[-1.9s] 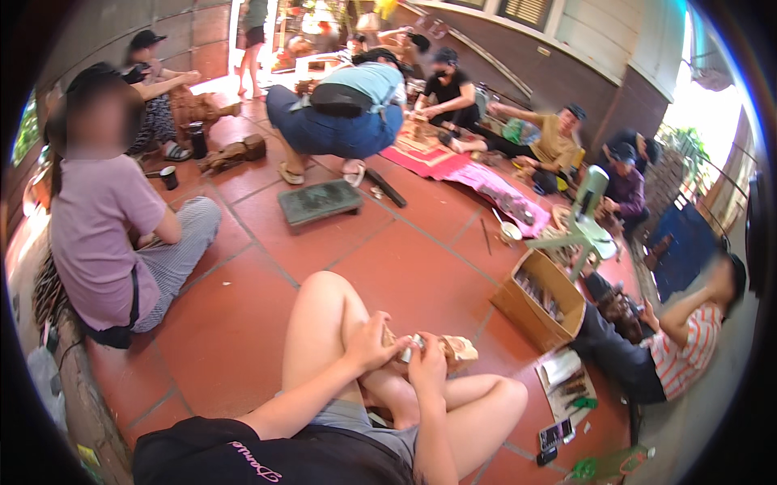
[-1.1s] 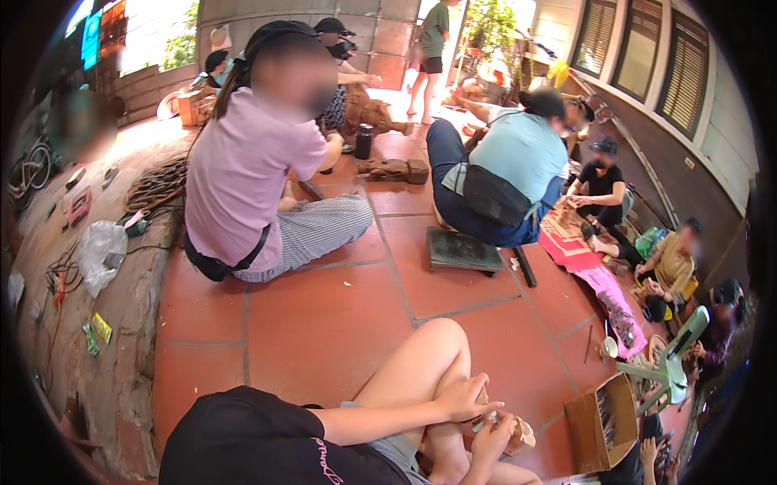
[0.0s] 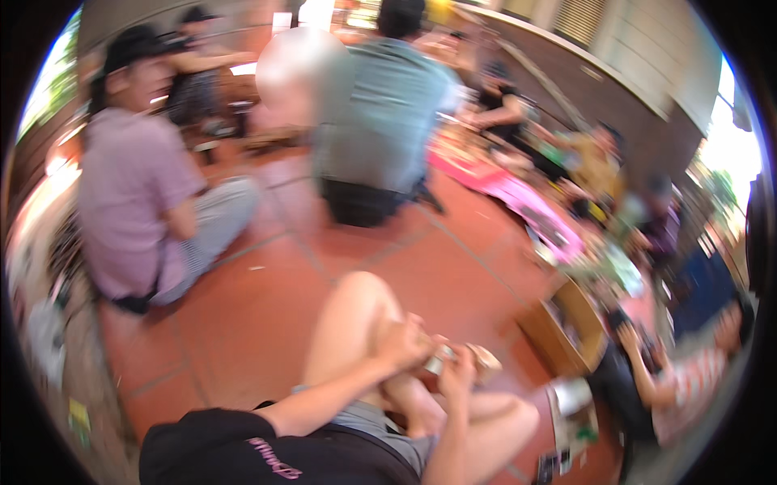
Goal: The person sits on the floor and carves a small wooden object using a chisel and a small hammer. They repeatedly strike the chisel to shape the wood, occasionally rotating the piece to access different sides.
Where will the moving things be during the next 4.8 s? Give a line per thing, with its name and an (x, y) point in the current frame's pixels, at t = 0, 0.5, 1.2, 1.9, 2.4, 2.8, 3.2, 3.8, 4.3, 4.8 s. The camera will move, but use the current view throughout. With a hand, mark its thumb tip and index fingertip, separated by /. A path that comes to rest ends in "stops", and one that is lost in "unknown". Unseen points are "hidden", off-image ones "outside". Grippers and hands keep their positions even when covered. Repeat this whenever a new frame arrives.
right hand: (444, 357)/(447, 349) (427, 352)/(438, 347) (437, 359)/(440, 344) (442, 355)/(447, 350) (440, 361)/(443, 356) (440, 356)/(444, 353) (445, 361)/(448, 355) (439, 351)/(440, 347) (436, 360)/(437, 356) (445, 357)/(452, 348)

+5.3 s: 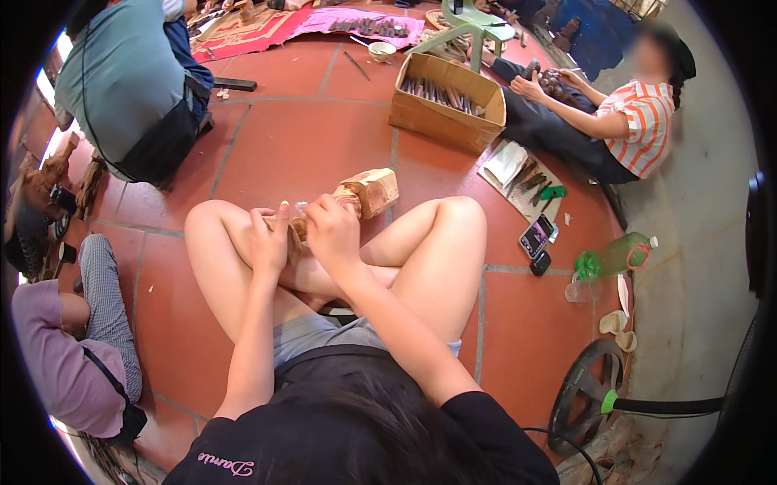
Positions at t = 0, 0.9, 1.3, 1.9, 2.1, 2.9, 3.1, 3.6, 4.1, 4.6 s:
carved wooden figurine: (340, 206) (329, 214) (325, 213) (326, 211) (325, 211) (305, 188) (305, 188) (307, 188) stops
folded piece of sandpaper: (300, 212) (330, 224) (326, 236) (319, 236) (320, 238) (303, 213) (310, 204) (306, 208) (313, 211) (303, 212)
left hand: (285, 207)/(271, 216) (314, 227)/(279, 208) (326, 258)/(295, 213) (326, 255)/(294, 215) (327, 252)/(293, 215) (269, 184)/(268, 200) (269, 187)/(269, 201) stops
right hand: (307, 215)/(305, 210) (333, 218)/(338, 210) (329, 244)/(328, 227) (322, 231)/(321, 224) (324, 237)/(322, 229) (306, 215)/(304, 205) (312, 206)/(314, 197) (303, 210)/(311, 206) (313, 212)/(319, 202) (304, 216)/(308, 207)

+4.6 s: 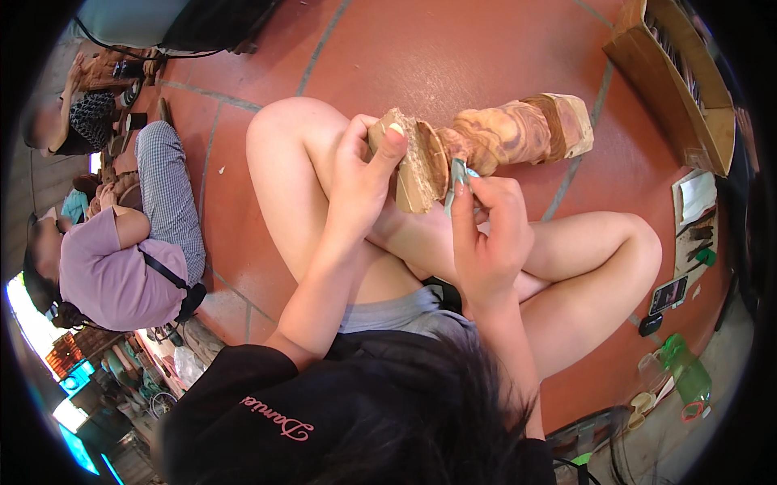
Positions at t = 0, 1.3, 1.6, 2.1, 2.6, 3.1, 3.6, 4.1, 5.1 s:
folded piece of sandpaper: (456, 186) (463, 183) (466, 179) (459, 186) (455, 188) (462, 190) (465, 185) (475, 177) (477, 187)
right hand: (456, 190)/(469, 184) (455, 194)/(461, 193) (458, 191)/(464, 189) (458, 193)/(465, 190) (453, 198)/(462, 195) (462, 190)/(471, 192) (465, 184)/(474, 185) (473, 178)/(486, 179) (482, 181)/(491, 180)

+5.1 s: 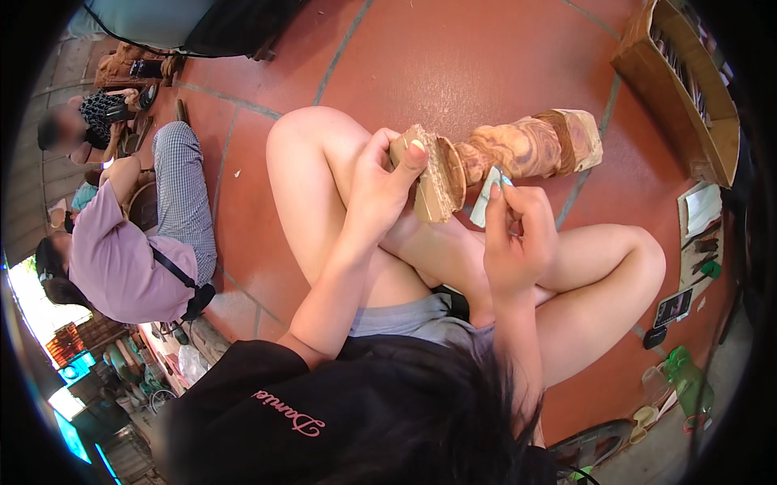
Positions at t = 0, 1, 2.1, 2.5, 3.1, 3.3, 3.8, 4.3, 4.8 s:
carved wooden figurine: (500, 153) (495, 153) (527, 210) (531, 210) (532, 190) (532, 184) stops
folded piece of sandpaper: (488, 196) (516, 192) (483, 215) (484, 217) (486, 208) (485, 193) (492, 216) (497, 209) (487, 229)
left hand: (418, 140)/(412, 148) (417, 135)/(409, 147) (451, 255)/(458, 153) (454, 254)/(461, 183) (449, 234)/(447, 169) (457, 231)/(447, 163) (459, 226)/(449, 160) stops
right hand: (493, 191)/(502, 190) (519, 193)/(525, 189) (492, 202)/(499, 205) (493, 207)/(501, 213) (495, 214)/(502, 223) (493, 199)/(499, 210) (503, 206)/(510, 217) (507, 214)/(511, 221) (494, 219)/(503, 230)

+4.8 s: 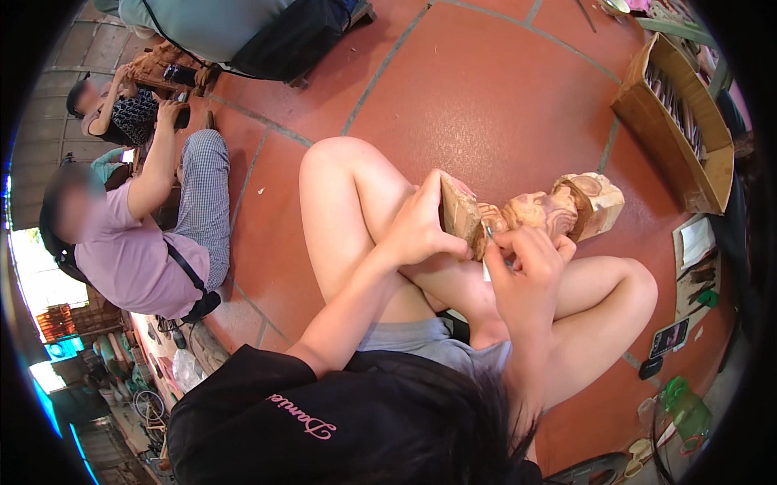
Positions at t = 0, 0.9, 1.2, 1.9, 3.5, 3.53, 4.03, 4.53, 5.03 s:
carved wooden figurine: (529, 213) (534, 212) (538, 212) (533, 213) (629, 260) (630, 248) (571, 232) stops
folded piece of sandpaper: (488, 252) (490, 264) (503, 257) (500, 257) (557, 126) (552, 117) (436, 77) (454, 94) (568, 105)
black mug with white interior: (180, 116) (180, 116) (180, 116) (180, 116) (180, 116) (180, 116) (180, 116) (376, 79) (521, 61)
left hand: (463, 248)/(460, 190) (472, 246)/(461, 189) (479, 247)/(458, 193) (468, 247)/(459, 190) (577, 263)/(611, 181) (577, 276)/(613, 163) (379, 118)/(342, 131) (361, 108)/(332, 124) (372, 111)/(371, 115)
right hand: (494, 244)/(502, 253) (499, 246)/(504, 248) (509, 246)/(514, 248) (504, 245)/(511, 245) (559, 106)/(548, 115) (549, 95)/(539, 105) (433, 58)/(425, 65) (450, 75)/(450, 84) (581, 93)/(571, 94)

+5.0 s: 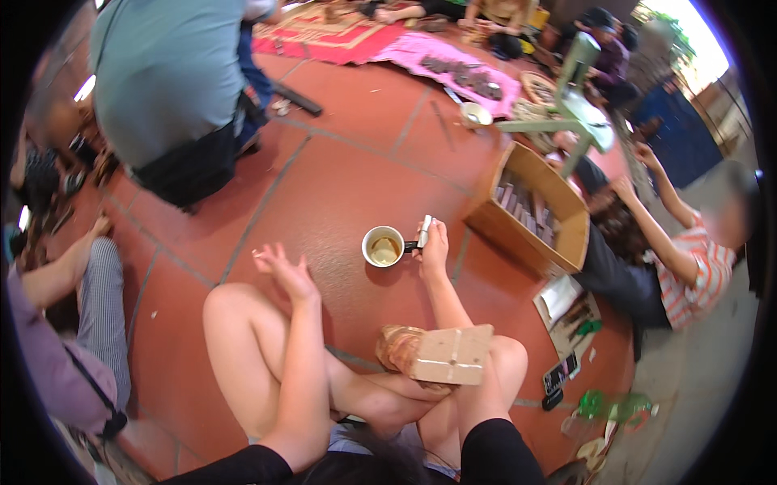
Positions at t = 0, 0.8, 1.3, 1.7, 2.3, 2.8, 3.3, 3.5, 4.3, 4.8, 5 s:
carved wooden figurine: (432, 353) (432, 353) (432, 353) (432, 353) (432, 353) (432, 353) (414, 354) (374, 348) (325, 324) stops
folded piece of sandpaper: (424, 232) (619, 301) (646, 305) (648, 313) (622, 328) (482, 323) (484, 320) (480, 320) (360, 341) (357, 338) (354, 343)
black mug with white interior: (385, 247) (584, 266) (624, 265) (625, 268) (605, 367) stops
left hand: (259, 257)/(255, 253) (270, 248)/(267, 242) stops
right hand: (436, 219)/(426, 222) (630, 298)/(625, 287) (658, 304)/(656, 294) (660, 311)/(659, 301) (632, 329)/(632, 319) (483, 320)/(474, 313) (501, 316)/(495, 310) (495, 314)/(488, 311) (373, 329)/(365, 314) (360, 352)/(366, 319) (365, 349)/(363, 324)

